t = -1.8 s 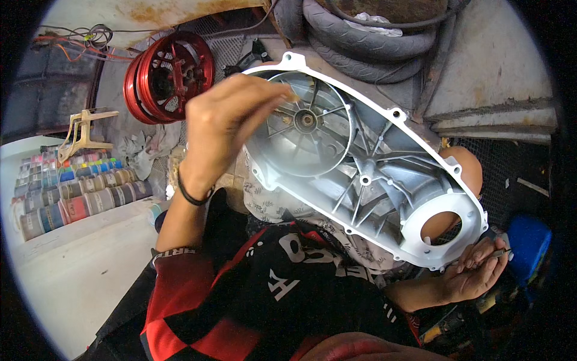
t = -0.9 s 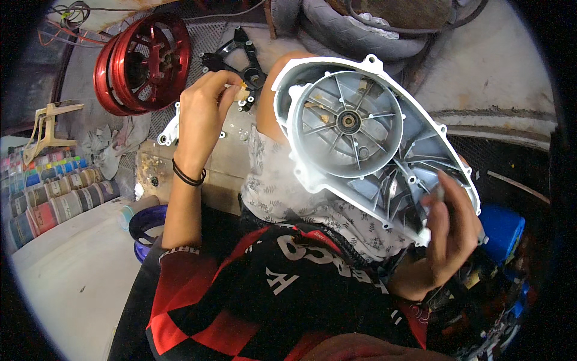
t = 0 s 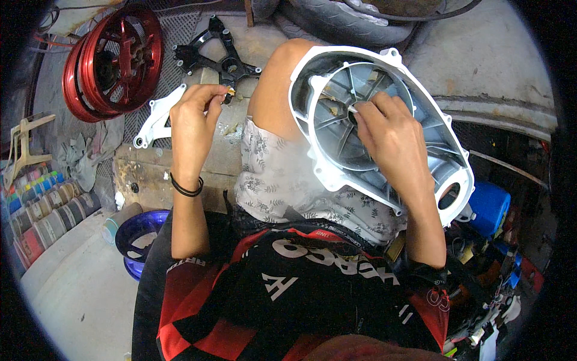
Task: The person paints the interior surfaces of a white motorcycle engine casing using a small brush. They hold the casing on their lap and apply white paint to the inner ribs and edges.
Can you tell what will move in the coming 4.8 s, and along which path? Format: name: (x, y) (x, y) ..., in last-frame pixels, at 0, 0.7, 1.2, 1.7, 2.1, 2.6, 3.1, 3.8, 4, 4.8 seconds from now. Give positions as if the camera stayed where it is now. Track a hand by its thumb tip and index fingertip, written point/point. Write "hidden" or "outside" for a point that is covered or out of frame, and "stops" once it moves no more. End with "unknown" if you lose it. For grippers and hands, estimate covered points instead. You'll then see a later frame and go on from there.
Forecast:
right hand: (366, 124)/(367, 116) (357, 120)/(357, 109) (362, 115)/(363, 105) (357, 122)/(361, 114) (349, 115)/(357, 106) (351, 110)/(356, 103) (348, 110)/(350, 102) (364, 113)/(365, 97) (364, 108)/(365, 98) (374, 125)/(389, 121)

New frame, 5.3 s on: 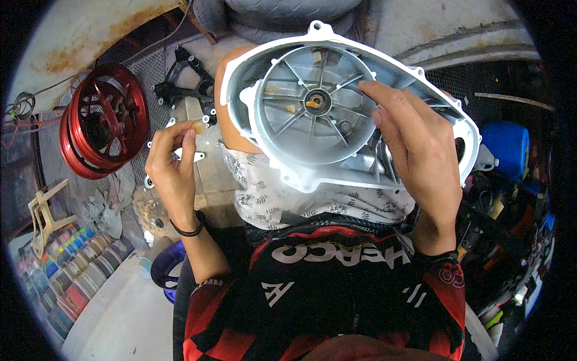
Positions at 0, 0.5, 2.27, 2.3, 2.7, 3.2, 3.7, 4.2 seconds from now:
thin cream-handled tool: hidden (368, 88) (423, 87) (418, 86) (392, 66) (380, 57) (374, 43) (365, 48)
small piece of tan masking tape: (198, 127) (195, 128) hidden hidden (228, 128) (228, 142) (232, 136) (232, 137)
left hand: (190, 132)/(187, 126) (189, 134)/(185, 129) (196, 136)/(193, 129) (196, 137)/(193, 130) (220, 140)/(213, 129) (232, 143)/(218, 138) (233, 139)/(218, 133) (225, 136)/(215, 127)
right hand: (392, 117)/(373, 87) (378, 100)/(365, 76) (382, 73)/(384, 62) (379, 74)/(380, 62) (357, 64)/(354, 52) (349, 61)/(346, 51) (341, 47)/(340, 44) (336, 59)/(341, 55)

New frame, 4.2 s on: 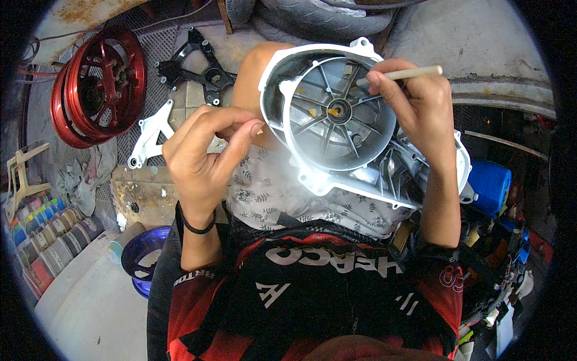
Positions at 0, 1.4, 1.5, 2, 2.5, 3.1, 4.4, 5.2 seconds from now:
thin cream-handled tool: (401, 75) (428, 83) (443, 91) (450, 119) (446, 123) (407, 118) (400, 78) (397, 79)
left hand: (253, 124)/(246, 112) (237, 111)/(238, 96) (228, 98)/(231, 81) (315, 86)/(343, 75) (335, 74)/(344, 67) (257, 68)/(268, 53) (194, 81)/(192, 72) (314, 90)/(319, 75)
right hand: (375, 78)/(378, 75) (398, 74)/(396, 78) (414, 79)/(411, 83) (424, 109)/(422, 104) (420, 115)/(419, 107) (387, 111)/(391, 98) (381, 72)/(380, 69) (379, 75)/(377, 70)

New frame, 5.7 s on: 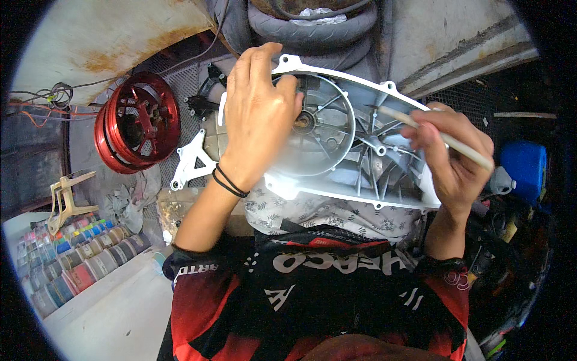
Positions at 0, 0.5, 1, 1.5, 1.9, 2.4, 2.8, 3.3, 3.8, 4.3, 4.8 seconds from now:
white motorcycle engine casing: (347, 137) (356, 144) (358, 145) (360, 151) (361, 151) (351, 154) (348, 155) (341, 155) (342, 158) (340, 157) (339, 150)
thin cream-handled tool: (437, 135) (492, 184) (487, 192) (481, 201) (481, 202) (479, 198) (476, 200) (473, 204) (461, 220) (466, 216) (464, 213)
left hand: (294, 96)/(289, 85) (285, 91)/(283, 80) (285, 87)/(285, 79) (279, 90)/(276, 80) (271, 89)/(268, 75) (273, 95)/(265, 83) (272, 94)/(265, 81) (262, 95)/(255, 92) (250, 88)/(233, 89) (254, 103)/(241, 92) (261, 90)/(248, 80)
right hand: (424, 123)/(417, 113) (502, 193)/(497, 179) (497, 202)/(491, 190) (491, 209)/(483, 197) (492, 210)/(483, 198) (490, 208)/(482, 193) (490, 207)/(481, 195) (486, 216)/(478, 198) (472, 233)/(466, 215) (479, 226)/(471, 208) (483, 218)/(480, 203)

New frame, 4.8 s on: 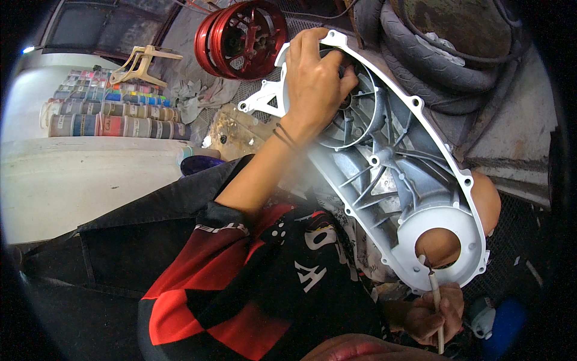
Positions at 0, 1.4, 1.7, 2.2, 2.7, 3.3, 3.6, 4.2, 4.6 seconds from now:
white motorcycle engine casing: (382, 162) (381, 164) (382, 164) (380, 164) (381, 164) (382, 163) (386, 165) (389, 160) (372, 139)
thin cream-handled tool: (437, 305) (440, 302) (438, 302) (439, 302) (441, 301) (444, 302) (454, 301) (481, 276) (423, 141)
left hand: (349, 70)/(342, 55) (347, 74)/(342, 58) (347, 74)/(342, 58) (344, 72)/(343, 56) (341, 69)/(340, 52) (341, 72)/(338, 61) (325, 68)/(311, 60) (275, 59)/(271, 55) (285, 88)/(287, 85)
right hand: (446, 325)/(456, 310) (441, 324)/(451, 300) (442, 322)/(451, 299) (443, 321)/(453, 297) (444, 321)/(453, 296) (446, 321)/(455, 297) (459, 318)/(467, 296) (482, 298)/(488, 272) (419, 141)/(430, 128)

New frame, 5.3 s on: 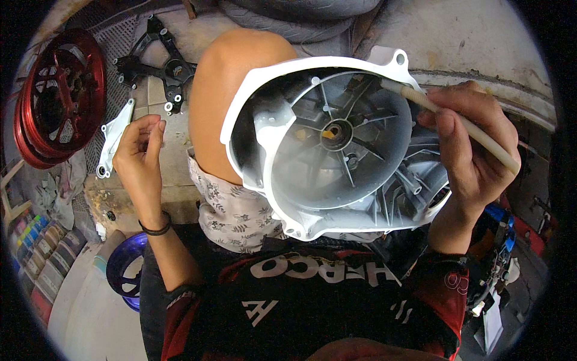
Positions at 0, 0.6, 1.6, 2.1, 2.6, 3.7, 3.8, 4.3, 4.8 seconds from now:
thin cream-handled tool: (451, 119) (448, 110) (449, 122) (449, 120) (446, 118) (454, 127) (451, 126) (447, 131) (447, 139)
left hand: (160, 125)/(156, 121) (165, 128)/(160, 129) (164, 131)/(159, 132) (165, 130)/(160, 131) (165, 129)/(162, 130) stops
right hand: (441, 107)/(436, 89) (433, 101)/(423, 86) (438, 113)/(429, 93) (437, 113)/(426, 94) (435, 112)/(427, 91) (445, 119)/(434, 100) (440, 117)/(432, 99) (437, 123)/(429, 101) (434, 132)/(432, 108)

